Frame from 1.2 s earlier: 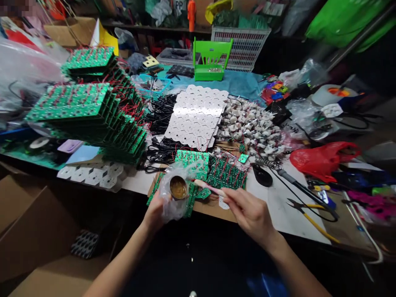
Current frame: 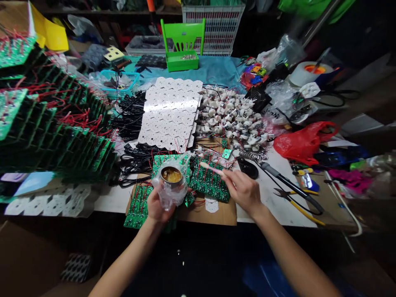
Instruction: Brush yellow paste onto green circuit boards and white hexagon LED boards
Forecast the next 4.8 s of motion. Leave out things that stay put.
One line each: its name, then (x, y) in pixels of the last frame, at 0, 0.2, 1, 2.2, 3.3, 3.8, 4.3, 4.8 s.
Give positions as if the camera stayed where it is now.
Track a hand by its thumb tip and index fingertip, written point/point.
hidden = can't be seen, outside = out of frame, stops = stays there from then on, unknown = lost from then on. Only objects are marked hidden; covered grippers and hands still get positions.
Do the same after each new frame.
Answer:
tin of yellow paste in clear plastic bag: (171, 177) (170, 177) (171, 175) (170, 173) (120, 181) (104, 188) (102, 191) (138, 167)
pink toothbrush: (215, 170) (211, 191) (227, 170) (237, 177) (194, 183) (193, 160) (188, 160) (181, 172)
left hand: (161, 181)/(169, 174) (161, 180)/(168, 173) (162, 178)/(169, 172) (160, 174)/(167, 169) (107, 191)/(118, 182) (92, 195)/(107, 182) (89, 199)/(105, 186) (129, 173)/(133, 165)
right hand: (224, 177)/(222, 172) (223, 194)/(220, 188) (234, 179)/(232, 172) (246, 187)/(244, 182) (204, 187)/(204, 182) (198, 163)/(200, 159) (194, 161)/(196, 159) (187, 174)/(190, 170)

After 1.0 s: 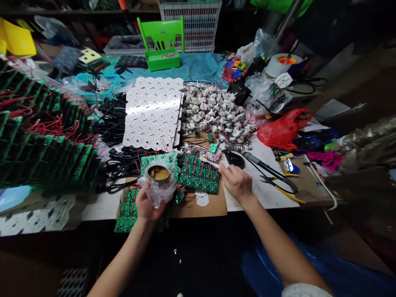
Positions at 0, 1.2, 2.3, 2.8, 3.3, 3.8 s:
tin of yellow paste in clear plastic bag: (158, 175) (157, 173) (104, 187) (87, 196) (86, 200) (123, 172)
pink toothbrush: (214, 164) (224, 170) (182, 181) (179, 158) (175, 159) (168, 171)
left hand: (148, 180)/(156, 172) (146, 176)/(154, 170) (90, 199)/(103, 189) (74, 205)/(91, 190) (72, 209)/(90, 194) (114, 178)/(118, 170)
right hand: (221, 172)/(219, 166) (233, 179)/(231, 174) (192, 183)/(191, 178) (184, 161)/(186, 156) (181, 159)/(183, 157) (174, 172)/(177, 168)

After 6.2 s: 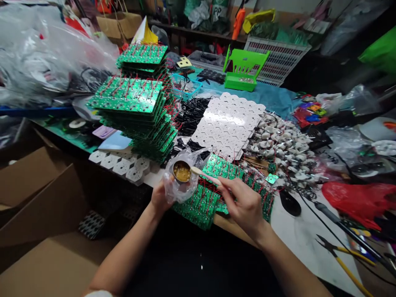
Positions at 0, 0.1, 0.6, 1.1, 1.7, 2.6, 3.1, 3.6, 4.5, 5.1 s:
tin of yellow paste in clear plastic bag: (181, 173) (179, 180) (144, 203) (147, 200) (148, 195) (148, 193) stops
pink toothbrush: (209, 177) (197, 186) (187, 210) (198, 183) (200, 195) (215, 194) (209, 215) (214, 230) (189, 196) (184, 202)
left hand: (172, 175)/(181, 171) (171, 185)/(181, 180) (133, 209)/(144, 203) (135, 204)/(147, 196) (138, 198)/(149, 194) (139, 194)/(149, 191) (137, 195)/(148, 188) stops
right hand: (221, 187)/(217, 180) (210, 195)/(206, 187) (196, 217)/(197, 210) (202, 189)/(204, 184) (206, 202)/(206, 196) (223, 202)/(223, 194) (218, 221)/(216, 213) (226, 239)/(223, 229) (197, 204)/(196, 198) (191, 206)/(192, 203)

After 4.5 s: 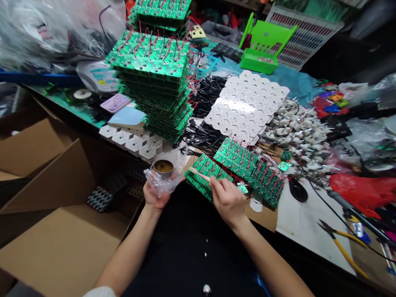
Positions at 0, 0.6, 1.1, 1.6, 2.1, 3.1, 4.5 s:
tin of yellow paste in clear plastic bag: (163, 169) (162, 168) (165, 168) (158, 175) (200, 142) (163, 178) (167, 174)
pink toothbrush: (204, 177) (199, 181) (235, 199) (236, 199) (265, 162) (203, 189) (221, 179)
green circuit board with red wires: (206, 175) (206, 175) (206, 175) (206, 184) (238, 157) stops
left hand: (154, 170)/(162, 167) (152, 169)/(162, 165) (153, 170)/(165, 163) (140, 179)/(159, 170) (192, 142)/(197, 141) (153, 181)/(167, 175) (156, 174)/(169, 171)
right hand: (212, 184)/(211, 179) (207, 185)/(206, 183) (230, 203)/(226, 207) (225, 207)/(225, 212) (257, 172)/(256, 177) (212, 194)/(212, 190) (228, 189)/(229, 183)

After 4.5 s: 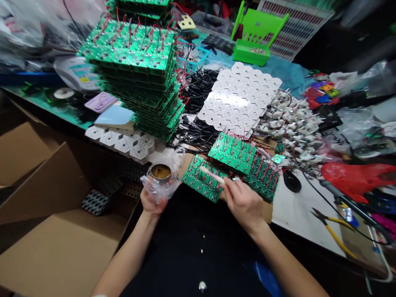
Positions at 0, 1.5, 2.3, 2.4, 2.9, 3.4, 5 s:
tin of yellow paste in clear plastic bag: (160, 174) (162, 171) (162, 170) (161, 170) (163, 169) (158, 171) (178, 184)
pink toothbrush: (215, 176) (227, 185) (236, 186) (231, 200) (235, 189) (201, 180) (224, 165)
left hand: (148, 176)/(162, 171) (153, 172)/(163, 166) (152, 170)/(163, 166) (152, 170)/(163, 166) (153, 170)/(165, 164) (148, 173)/(162, 165) (167, 183)/(183, 181)
right hand: (223, 185)/(223, 179) (234, 191)/(232, 186) (241, 195)/(240, 190) (239, 206)/(237, 200) (241, 198)/(240, 192) (208, 189)/(206, 185) (211, 175)/(212, 163)

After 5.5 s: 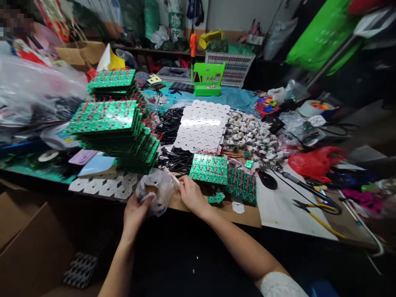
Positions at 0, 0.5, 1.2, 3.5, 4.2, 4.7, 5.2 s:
pink toothbrush: (174, 178) (183, 192) stops
green circuit board with red wires: (209, 169) (209, 169) (215, 167) (87, 103) (89, 105) (86, 105) (82, 104)
left hand: (151, 194)/(145, 190) (180, 191)/(180, 179) unknown
right hand: (179, 183)/(178, 180) (257, 186)/(256, 188) (264, 185)/(266, 189) (94, 85)/(112, 103) (123, 89)/(131, 102) (148, 121)/(148, 127) (207, 110)/(203, 110)

